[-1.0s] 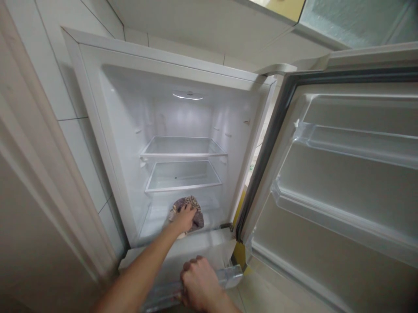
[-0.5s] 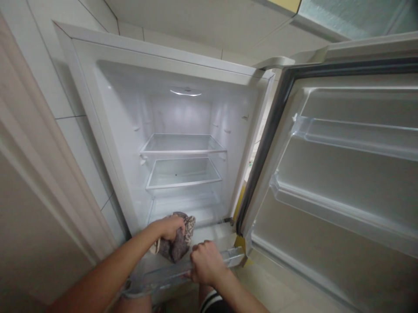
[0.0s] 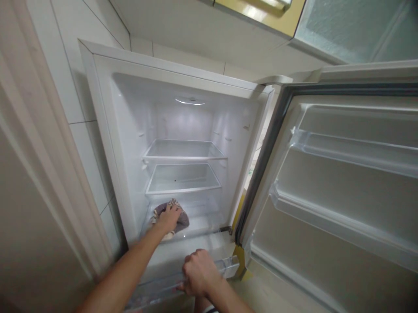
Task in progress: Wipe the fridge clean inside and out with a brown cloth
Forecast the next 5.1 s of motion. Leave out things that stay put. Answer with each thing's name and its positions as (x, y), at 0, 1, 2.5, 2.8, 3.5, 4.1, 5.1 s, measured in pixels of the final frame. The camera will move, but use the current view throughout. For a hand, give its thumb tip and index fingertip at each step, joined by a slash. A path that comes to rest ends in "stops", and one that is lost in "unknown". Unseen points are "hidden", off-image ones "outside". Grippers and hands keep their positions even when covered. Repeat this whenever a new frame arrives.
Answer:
brown patterned cloth: (171, 217) (202, 224) (165, 222) (165, 224) (166, 227) (193, 225) (186, 229)
clear plastic fridge drawer: (179, 255) (179, 263) (179, 268) (182, 264) (178, 267) (187, 234) hidden
left hand: (175, 223)/(182, 212) (204, 230)/(207, 220) (165, 230)/(174, 216) unknown
right hand: (174, 293)/(187, 273) outside/(184, 306) (189, 312)/(195, 295) outside/(191, 298) outside/(190, 293) (188, 263)/(200, 250) (188, 228)/(188, 216)

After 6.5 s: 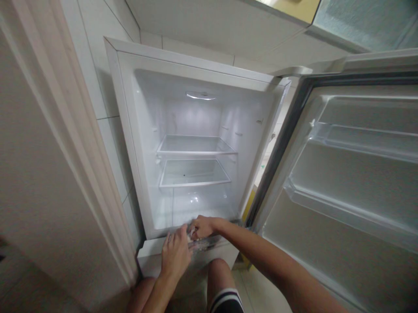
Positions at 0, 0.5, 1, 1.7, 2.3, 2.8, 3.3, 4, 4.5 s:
brown patterned cloth: (196, 235) (216, 233) (197, 232) (203, 237) (189, 242) (221, 242) (223, 251) (219, 248) (219, 248)
clear plastic fridge drawer: (204, 219) (202, 217) (202, 217) (202, 217) (201, 221) (201, 235) (203, 249) (204, 254) (204, 253)
left hand: (189, 245)/(186, 227) (185, 246)/(182, 233) (182, 241)/(180, 221) (184, 249)/(181, 227) (184, 254)/(181, 232) (178, 273)/(177, 275) (173, 293)/(176, 294) (177, 301)/(178, 297) (175, 299)/(178, 294)
right hand: (193, 240)/(191, 240) (211, 236)/(211, 235) (184, 240)/(183, 233) (206, 245)/(200, 240) (191, 251)/(184, 250) (215, 235)/(211, 231) (218, 237)/(219, 237) (185, 291)/(181, 280) (183, 273)/(184, 269)

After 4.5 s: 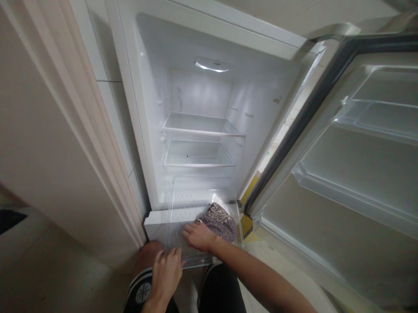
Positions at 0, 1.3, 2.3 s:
brown patterned cloth: (219, 223) (219, 223) (184, 194)
clear plastic fridge drawer: (204, 225) (206, 225) (198, 220)
right hand: (185, 239)/(186, 236) (191, 238)/(189, 234) (179, 193)/(178, 186)

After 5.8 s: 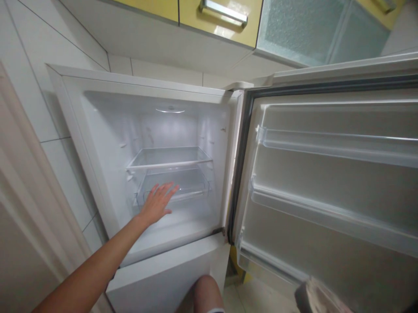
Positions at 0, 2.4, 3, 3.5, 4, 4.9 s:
white upper fridge door: (330, 187) (136, 220) (137, 166) stops
left hand: (167, 204)/(176, 186) outside/(66, 304) unknown

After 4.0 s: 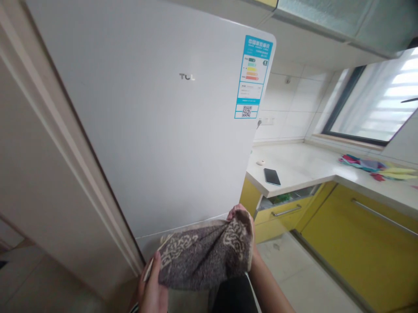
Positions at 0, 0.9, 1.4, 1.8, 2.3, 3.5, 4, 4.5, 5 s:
brown patterned cloth: (204, 254) (182, 257) (187, 248) (171, 245) (189, 243) (177, 227) (178, 226) (178, 224) (180, 233)
left hand: (159, 252)/(164, 251) (140, 239)/(144, 235) (142, 230)/(146, 227) (138, 225)/(142, 217) (157, 238)/(162, 225) (139, 221)/(115, 190) (138, 201)/(128, 176) (140, 197)/(140, 184) (148, 196)/(145, 186)
right hand: (239, 206)/(235, 220) (222, 192)/(214, 200) (228, 187)/(217, 184) (202, 222)/(194, 213) (209, 205)/(215, 187) (215, 185)/(218, 178) (214, 179)/(221, 171) (217, 178)/(219, 170) (217, 175)/(223, 163)

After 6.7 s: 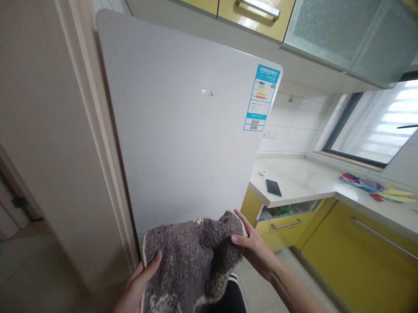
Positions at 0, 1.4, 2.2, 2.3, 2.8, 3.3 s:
brown patterned cloth: (189, 263) (184, 246) (183, 237) (187, 229) (202, 240) (205, 247)
left hand: (163, 251)/(164, 245) (148, 240)/(151, 238) (176, 235)/(170, 231) (187, 233)/(181, 225) (194, 225)/(194, 228) (206, 246)/(207, 239)
right hand: (230, 243)/(229, 214) (218, 203)/(216, 212) (210, 207)/(208, 220) (204, 211)/(201, 223) (217, 221)/(214, 236) unknown

